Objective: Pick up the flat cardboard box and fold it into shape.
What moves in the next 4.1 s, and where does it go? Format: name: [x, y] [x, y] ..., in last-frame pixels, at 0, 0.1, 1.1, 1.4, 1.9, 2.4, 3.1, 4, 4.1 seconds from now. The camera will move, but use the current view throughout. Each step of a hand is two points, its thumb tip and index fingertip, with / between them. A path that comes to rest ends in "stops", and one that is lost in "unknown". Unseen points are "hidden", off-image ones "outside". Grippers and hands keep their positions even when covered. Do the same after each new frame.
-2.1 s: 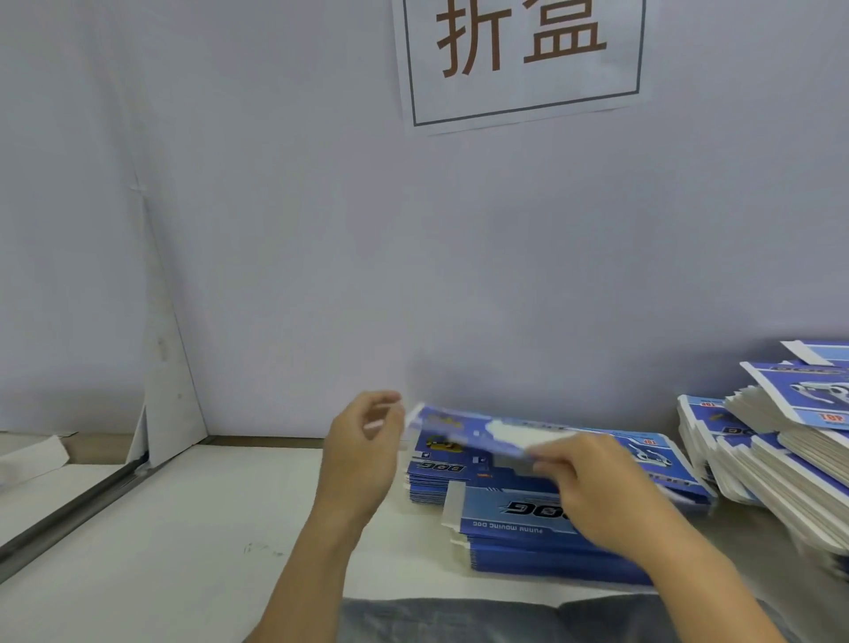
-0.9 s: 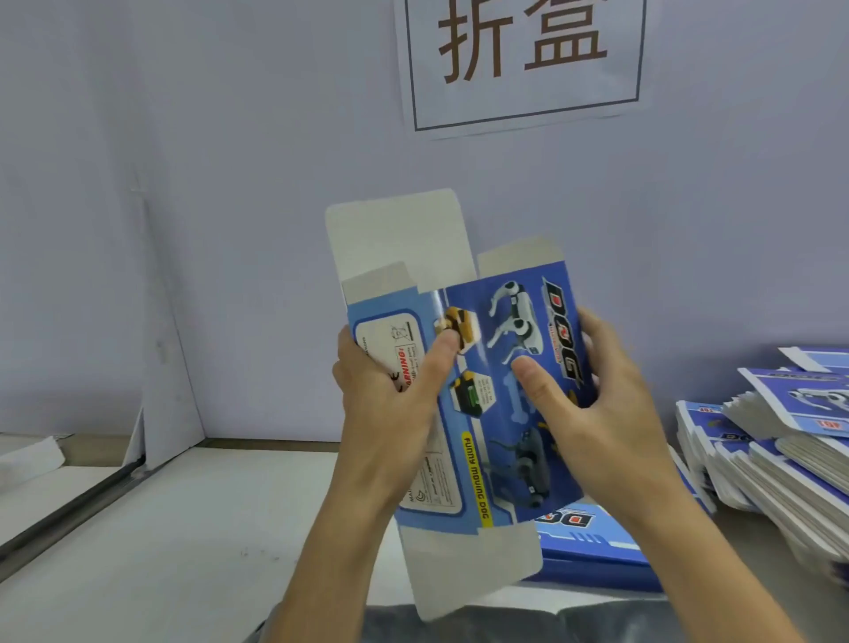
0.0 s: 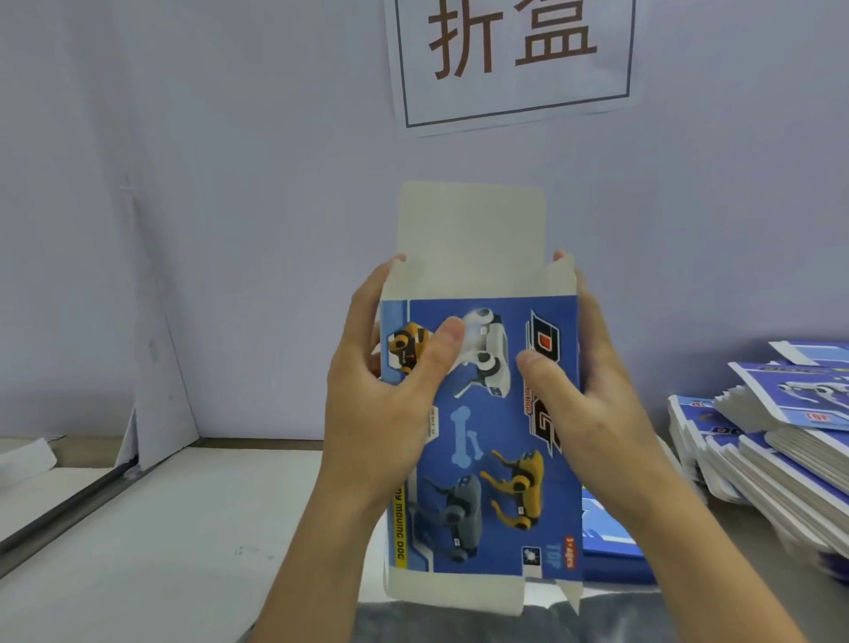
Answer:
blue robot dog toy box: [483, 435] [488, 436] [485, 453] [485, 455] [484, 464] [487, 467] [378, 371] [467, 483] [487, 479]
left hand: [459, 326]/[423, 262] [473, 326]/[449, 294] [451, 328]/[436, 327] [450, 335]/[438, 306] [435, 312]/[437, 320] [437, 306]/[449, 333] [253, 321]/[263, 340] [420, 363]/[409, 343] [436, 359]/[419, 338]
right hand: [522, 353]/[546, 248] [530, 358]/[527, 272] [545, 344]/[517, 338] [535, 343]/[528, 310] [535, 340]/[521, 335] [542, 354]/[518, 341] [493, 353]/[469, 379] [509, 417]/[526, 329] [498, 394]/[527, 318]

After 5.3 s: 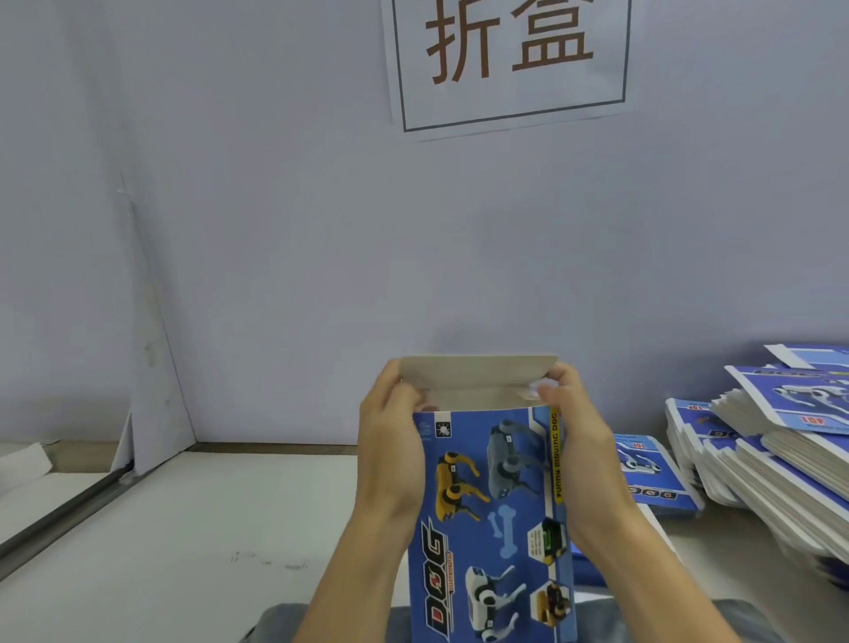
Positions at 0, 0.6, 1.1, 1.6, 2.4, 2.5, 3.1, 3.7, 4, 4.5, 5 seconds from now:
blue robot dog toy box: [494, 524] [487, 512] [341, 287] [23, 348] hidden hidden hidden hidden hidden hidden hidden
blue robot dog toy box: [643, 475] [643, 475] [643, 475] [643, 475] [514, 413] [540, 367] [480, 367] [528, 400] [493, 420] [486, 441] [485, 467]
blue robot dog toy box: hidden hidden hidden hidden [494, 466] [512, 507] [582, 541] stops
left hand: [411, 372]/[440, 360] [446, 389]/[434, 361] [332, 366]/[289, 328] [477, 513]/[464, 475] [405, 392]/[388, 398] [405, 427]/[379, 427] [387, 347]/[395, 326] [512, 402]/[498, 348] [485, 346]/[379, 275] [480, 352]/[437, 277] [405, 348]/[412, 297]
right hand: [535, 385]/[516, 383] [531, 399]/[520, 369] [671, 393]/[646, 370] [512, 543]/[501, 488] [528, 384]/[525, 398] [566, 345]/[561, 361] [568, 338]/[548, 333] [568, 333]/[589, 276] [514, 357]/[535, 280] [523, 360]/[542, 271] [545, 352]/[539, 297]

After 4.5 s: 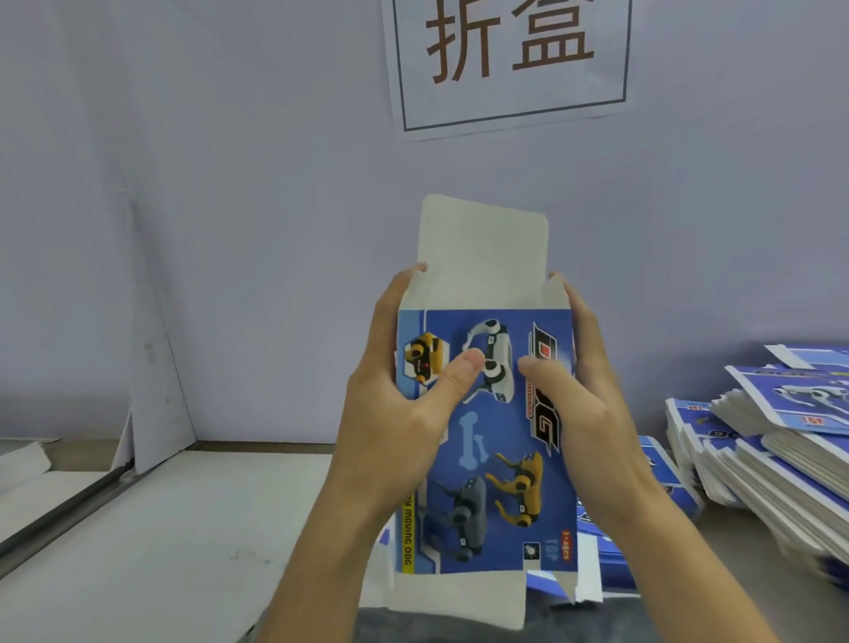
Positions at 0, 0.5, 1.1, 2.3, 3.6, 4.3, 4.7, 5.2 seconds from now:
blue robot dog toy box: [486, 440] [484, 466] [488, 457] [480, 459] [473, 463] [475, 459] [476, 462] [370, 353]
left hand: [480, 351]/[437, 277] [405, 347]/[412, 296] [443, 340]/[434, 308] [481, 378]/[455, 347] [452, 354]/[445, 344] [456, 356]/[442, 337] [440, 354]/[441, 339] [246, 321]/[245, 338]
right hand: [523, 360]/[542, 270] [545, 351]/[539, 296] [533, 359]/[515, 323] [540, 355]/[520, 353] [497, 363]/[505, 334] [539, 331]/[512, 327] [522, 353]/[509, 336] [470, 351]/[457, 408]

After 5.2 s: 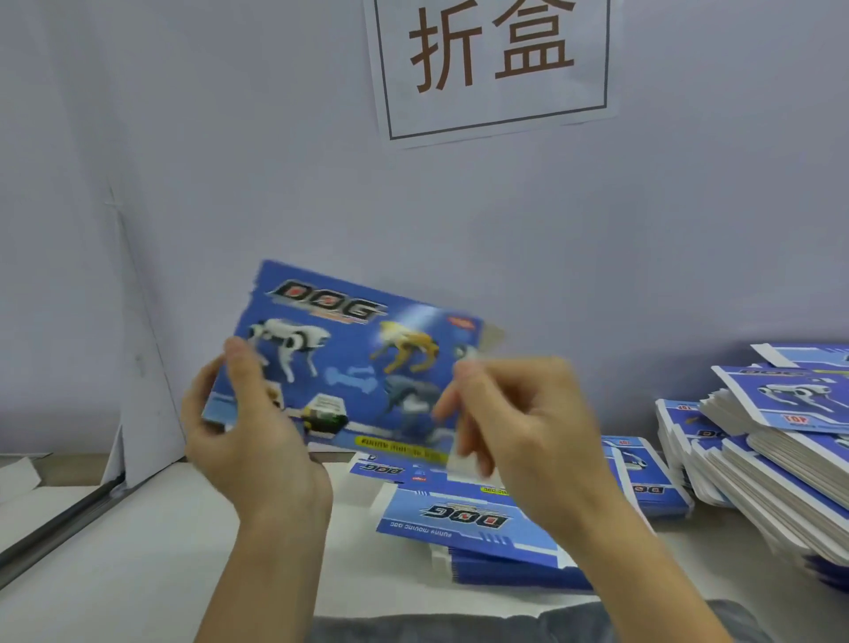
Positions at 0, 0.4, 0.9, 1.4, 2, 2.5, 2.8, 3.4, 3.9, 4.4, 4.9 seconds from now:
blue robot dog toy box: [352, 365] [491, 327] [451, 479] [460, 517] [459, 525] [462, 519] [498, 471] [273, 463] [15, 453] stops
blue robot dog toy box: [478, 501] [478, 501] [478, 501] [478, 501] [478, 501] [478, 501] [490, 495] [504, 488] [480, 395] [424, 367] [442, 390]
left hand: [228, 334]/[229, 351] [438, 368]/[442, 380] [421, 367]/[422, 358] [391, 368]/[425, 419] [383, 371]/[414, 411] [425, 404]/[412, 380] [466, 523]/[454, 425] [389, 418]/[391, 405] [331, 385]/[305, 357] [372, 385]/[369, 366] [481, 400]/[383, 339]
right hand: [452, 360]/[440, 417] [520, 339]/[564, 324] [490, 414]/[504, 358] [506, 387]/[462, 383] [539, 385]/[494, 405] [503, 409]/[498, 383] [667, 379]/[625, 356] [517, 559]/[499, 490] [552, 388]/[541, 405] [547, 382]/[523, 389] [500, 390]/[500, 351]

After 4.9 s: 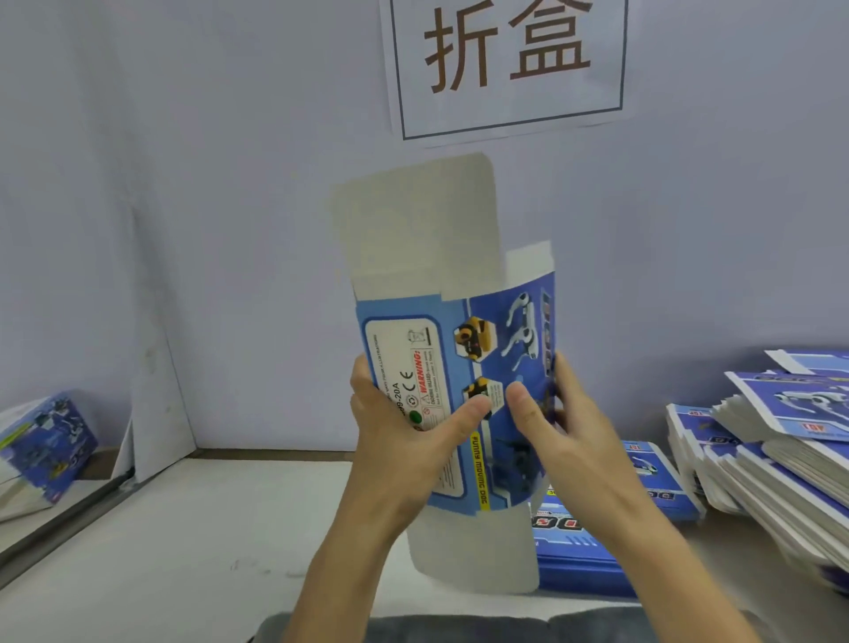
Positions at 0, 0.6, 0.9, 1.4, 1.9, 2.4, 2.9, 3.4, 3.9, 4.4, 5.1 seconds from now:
blue robot dog toy box: [462, 391] [448, 375] [444, 380] [450, 384] [432, 411] [456, 409] [483, 440] [507, 451] [502, 457] [512, 485] [504, 472]
left hand: [497, 402]/[397, 339] [454, 393]/[376, 362] [446, 387]/[367, 373] [445, 392]/[348, 349] [467, 401]/[296, 283] [462, 370]/[328, 264] [496, 401]/[371, 332] [525, 399]/[413, 296] [498, 378]/[437, 293] [419, 366]/[436, 342] [441, 355]/[448, 335]
right hand: [516, 392]/[514, 353] [498, 393]/[529, 353] [495, 399]/[528, 360] [522, 395]/[539, 378] [481, 439]/[480, 407] [494, 398]/[489, 372] [505, 421]/[503, 325] [504, 386]/[528, 320] [512, 384]/[555, 294] [558, 355]/[548, 327] [562, 363]/[521, 340]

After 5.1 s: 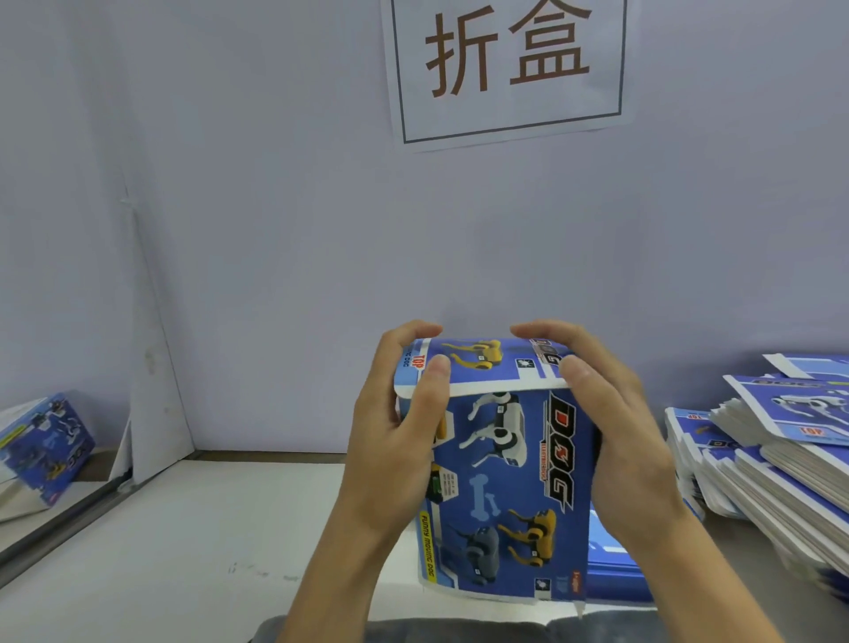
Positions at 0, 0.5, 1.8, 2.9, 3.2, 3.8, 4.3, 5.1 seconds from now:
blue robot dog toy box: [504, 475] [491, 477] [426, 390] [478, 525] [494, 542] [489, 536] [515, 500] [66, 442]
left hand: [442, 358]/[449, 338] [417, 343]/[420, 349] [326, 340]/[308, 316] [405, 378]/[392, 387] [419, 408]/[432, 428] [444, 408]/[430, 410] [498, 546]/[485, 450] [450, 451]/[444, 437]
right hand: [561, 366]/[520, 343] [533, 348]/[514, 345] [564, 348]/[548, 344] [484, 438]/[486, 368] [518, 402]/[514, 437] [508, 404]/[509, 411] [651, 380]/[624, 367] [521, 519]/[498, 497]

